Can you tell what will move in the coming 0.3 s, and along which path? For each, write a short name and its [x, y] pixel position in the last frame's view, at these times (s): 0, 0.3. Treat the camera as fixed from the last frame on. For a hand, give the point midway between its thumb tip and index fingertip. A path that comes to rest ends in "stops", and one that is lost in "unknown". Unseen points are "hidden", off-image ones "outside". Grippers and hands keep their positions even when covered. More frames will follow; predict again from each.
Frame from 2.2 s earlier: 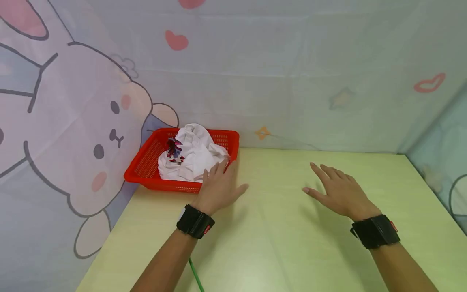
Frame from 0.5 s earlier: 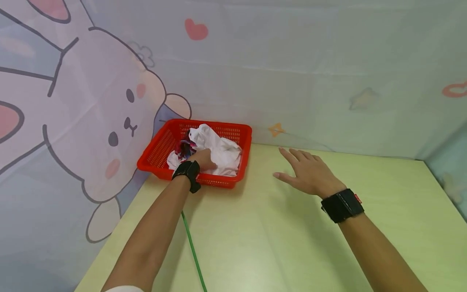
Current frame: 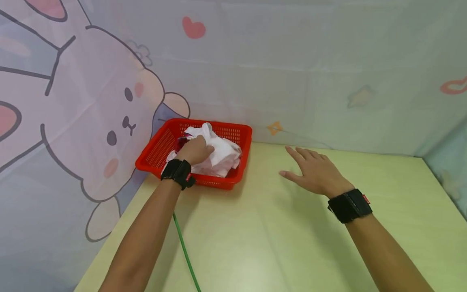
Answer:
left hand: [208, 149] [208, 133]

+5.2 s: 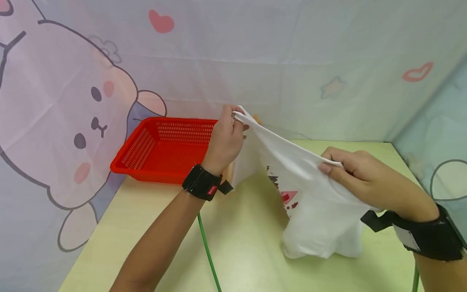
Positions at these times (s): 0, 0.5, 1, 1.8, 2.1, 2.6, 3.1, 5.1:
white T-shirt with red graphic print: [310, 195] [280, 199] [296, 207] [292, 194] [283, 190] [251, 187] [328, 201] [306, 190]
left hand: [241, 117] [260, 121] [283, 177] [236, 166] [226, 166] [222, 148] [265, 191] [238, 162]
right hand: [317, 171] [282, 168] [301, 152] [316, 143] [317, 136] [313, 125] [398, 122] [377, 181]

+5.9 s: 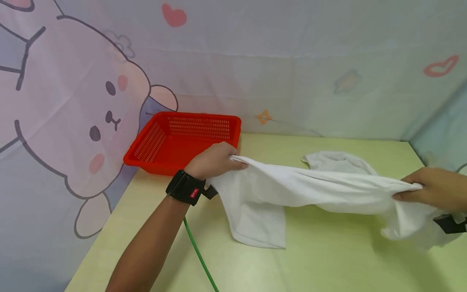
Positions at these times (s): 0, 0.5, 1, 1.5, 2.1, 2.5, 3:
white T-shirt with red graphic print: [317, 188] [321, 181] [318, 222] [313, 220] [313, 221] [316, 214] [319, 203]
left hand: [241, 167] [243, 147] [272, 171] [264, 182] [271, 195] [270, 178] [259, 139]
right hand: [381, 194] [384, 180] [351, 182] [318, 166] [312, 174] [332, 167] [338, 162]

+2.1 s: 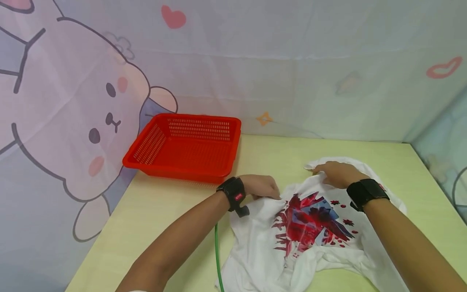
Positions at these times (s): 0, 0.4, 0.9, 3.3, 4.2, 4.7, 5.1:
white T-shirt with red graphic print: [314, 223] [317, 216] [320, 205] [328, 220] [322, 216] [325, 211] [325, 211]
left hand: [272, 196] [270, 179] [259, 141] [262, 213] unknown
right hand: [312, 175] [332, 168] [339, 163] [365, 226] [346, 165] unknown

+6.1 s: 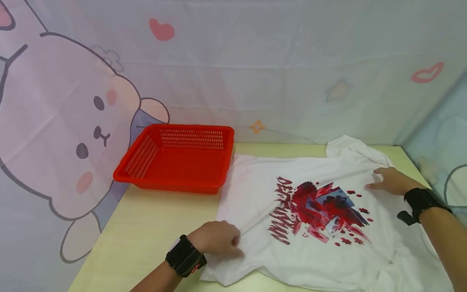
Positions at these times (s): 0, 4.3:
white T-shirt with red graphic print: [321, 215] [326, 226]
left hand: [236, 246] [264, 155]
right hand: [357, 179] [353, 159]

